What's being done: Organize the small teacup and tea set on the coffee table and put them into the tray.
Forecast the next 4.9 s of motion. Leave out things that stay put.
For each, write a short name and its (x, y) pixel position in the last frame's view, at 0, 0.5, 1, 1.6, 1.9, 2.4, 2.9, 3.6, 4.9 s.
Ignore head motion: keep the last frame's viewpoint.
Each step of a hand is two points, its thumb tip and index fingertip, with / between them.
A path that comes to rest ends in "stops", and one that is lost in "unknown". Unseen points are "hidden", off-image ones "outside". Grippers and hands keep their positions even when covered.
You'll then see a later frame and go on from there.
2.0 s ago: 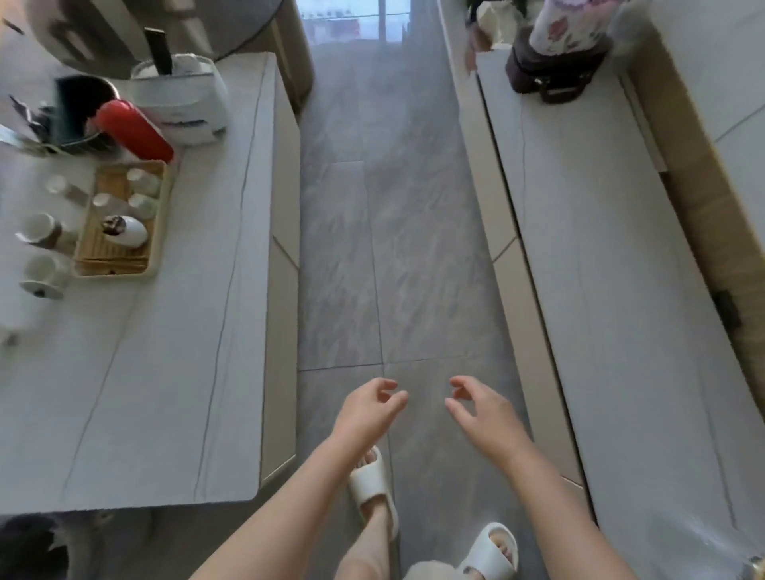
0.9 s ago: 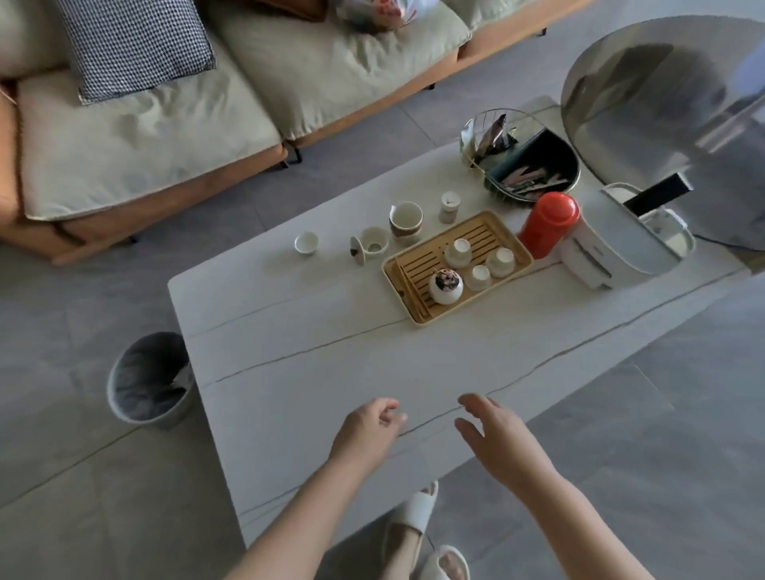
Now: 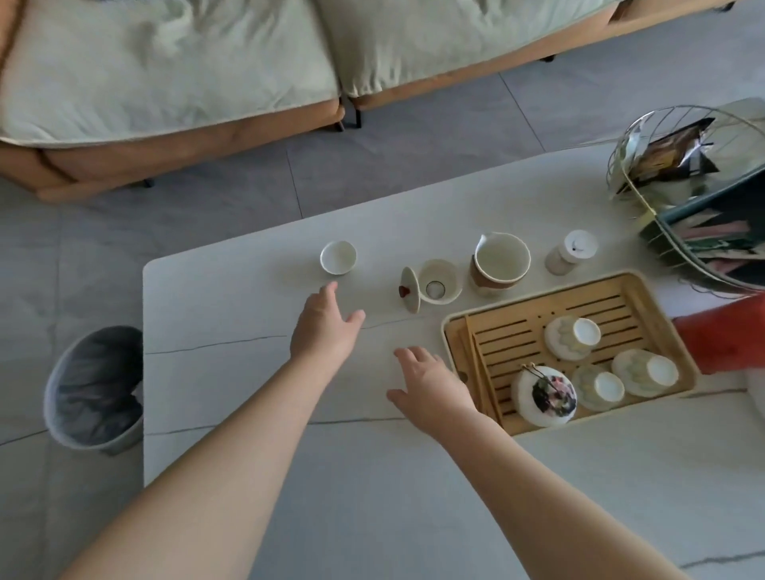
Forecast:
small white teacup: (338, 257) (338, 257) (346, 253) (429, 233) (533, 258) (630, 303) (631, 312) (633, 320) hidden
left hand: (360, 307)/(331, 279) (358, 276)/(313, 236) (362, 263)/(332, 234) (449, 253)/(422, 204) (555, 286)/(528, 229) (648, 329)/(624, 270) (642, 335)/(625, 282) (627, 341)/(618, 275) (429, 313)/(404, 265)
right hand: (388, 383)/(395, 343) (377, 368)/(393, 317) (377, 367)/(394, 315) (420, 414)/(419, 363) (498, 440)/(511, 395) (618, 462)/(634, 429) (617, 475)/(664, 434) (637, 473)/(663, 435) (431, 308)/(420, 260)

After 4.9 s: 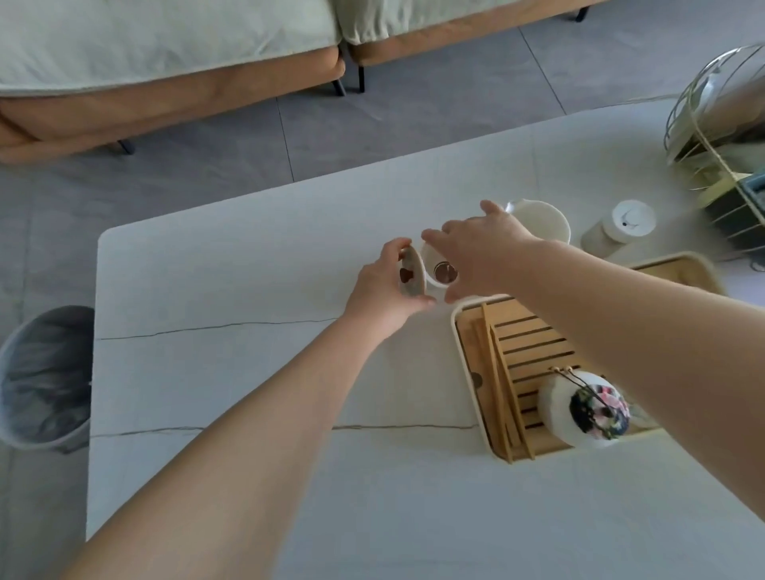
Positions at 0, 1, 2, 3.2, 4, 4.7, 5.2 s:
blue patterned teapot lid: (411, 271) (489, 222) (547, 225) (546, 227) (534, 234) (543, 339) (537, 334)
white tea strainer: (441, 267) (536, 227) hidden hidden hidden hidden hidden
white teapot with brown band: (541, 224) (541, 224) (541, 224) (541, 224) (522, 251) (525, 348) (516, 345)
bamboo tea tray with tea set: (574, 356) (574, 356) (574, 356) (574, 356) (556, 367) (577, 368) (570, 365)
left hand: (438, 299)/(408, 239) (509, 254)/(481, 177) (559, 258)/(543, 179) (544, 278)/(476, 213) (541, 271)/(532, 194) (530, 383)/(565, 265) (527, 388)/(513, 254)
right hand: (441, 293)/(428, 234) (512, 254)/(547, 169) (592, 298)/(613, 240) (753, 273)/(736, 275) (719, 296)/(692, 306) (752, 352)/(718, 345) (746, 337)/(730, 338)

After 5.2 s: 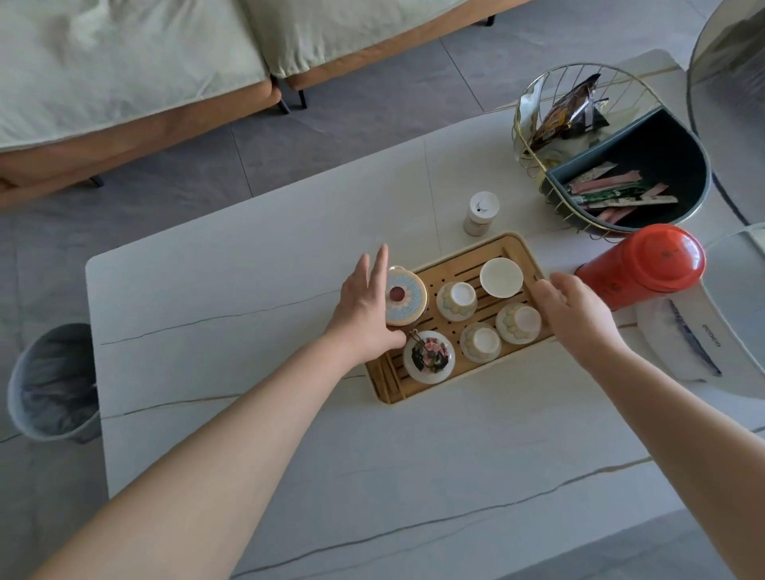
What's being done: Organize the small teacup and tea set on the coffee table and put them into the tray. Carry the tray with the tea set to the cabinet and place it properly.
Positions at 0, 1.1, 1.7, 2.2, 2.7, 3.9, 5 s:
blue patterned teapot lid: (399, 295) (411, 311) stops
bamboo tea tray with tea set: (452, 318) (450, 316) (455, 331) (468, 355) (531, 452) outside hidden
left hand: (403, 334)/(381, 243) (385, 288)/(364, 301) (391, 291)/(372, 299) (402, 300)/(388, 295) (462, 369)/(446, 356) unknown
right hand: (538, 281)/(543, 283) (514, 257)/(527, 276) (529, 282)/(547, 294) (568, 317)/(569, 333) (681, 444)/(658, 445) unknown

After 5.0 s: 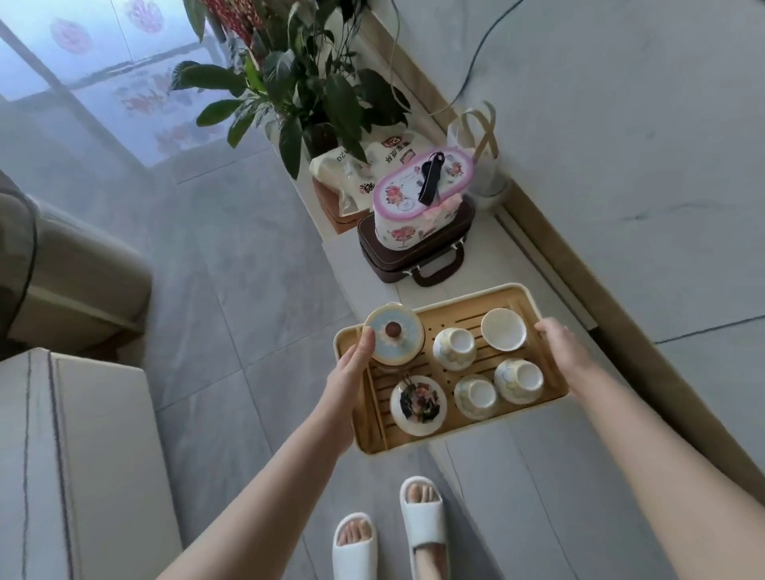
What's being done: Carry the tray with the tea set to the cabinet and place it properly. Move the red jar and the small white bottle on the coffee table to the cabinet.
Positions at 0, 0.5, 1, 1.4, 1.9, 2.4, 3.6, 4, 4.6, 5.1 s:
bamboo tea tray with tea set: (449, 368) (469, 335) (464, 335) (463, 338) (462, 331) stops
left hand: (376, 334)/(392, 346) (408, 308)/(425, 316) (410, 311)/(418, 318) (417, 309)/(401, 321) (389, 369)/(373, 365) (203, 570)/(198, 555) outside outside outside outside
right hand: (536, 320)/(523, 330) (535, 286)/(522, 293) (527, 294)/(519, 297) (526, 298)/(521, 304) (455, 327)/(456, 304) (258, 499)/(259, 467) outside outside outside outside

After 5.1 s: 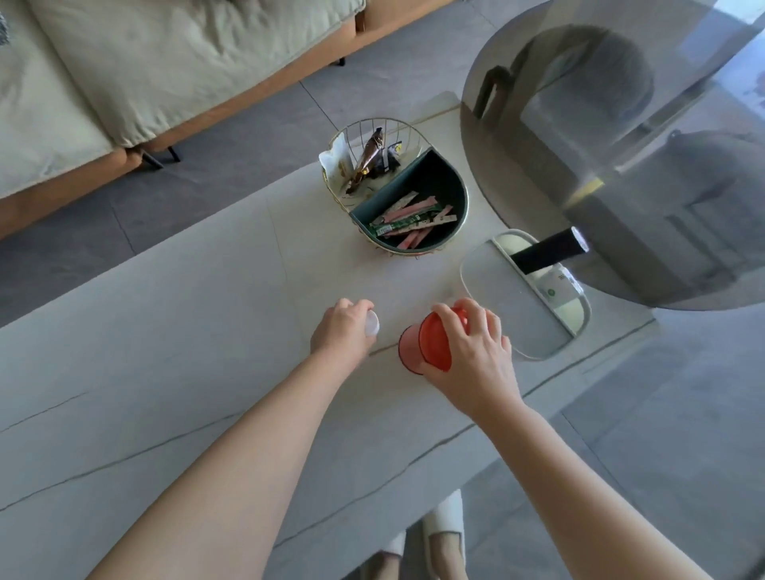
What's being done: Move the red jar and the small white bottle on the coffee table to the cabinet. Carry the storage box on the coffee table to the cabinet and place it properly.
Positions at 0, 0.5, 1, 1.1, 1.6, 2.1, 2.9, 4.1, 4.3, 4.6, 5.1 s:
red jar: (432, 342) (595, 540) outside outside outside outside outside outside stops
small white bottle: (371, 323) (555, 463) outside outside outside outside outside outside stops
left hand: (370, 332)/(369, 303) (573, 496)/(564, 436) outside outside outside outside outside unknown
right hand: (415, 359)/(435, 304) outside/(692, 533) outside outside outside outside outside unknown

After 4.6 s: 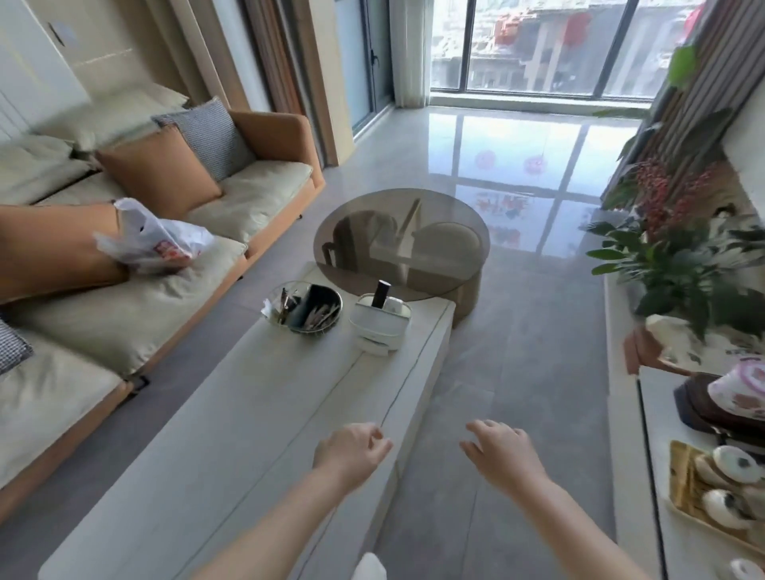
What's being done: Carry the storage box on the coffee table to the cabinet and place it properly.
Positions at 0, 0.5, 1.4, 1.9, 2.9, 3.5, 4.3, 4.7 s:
white storage box with grey top: (380, 322) (380, 322) (380, 322) (380, 318) (505, 368) (715, 569) outside outside
left hand: (391, 434)/(382, 435) (336, 374)/(333, 376) (359, 313)/(345, 310) (354, 318)/(346, 312) (467, 355)/(466, 349) (647, 514)/(646, 501) outside outside
right hand: (461, 433)/(466, 426) (398, 381)/(404, 375) (394, 324)/(408, 320) (401, 329)/(410, 319) (533, 404)/(547, 392) outside outside outside

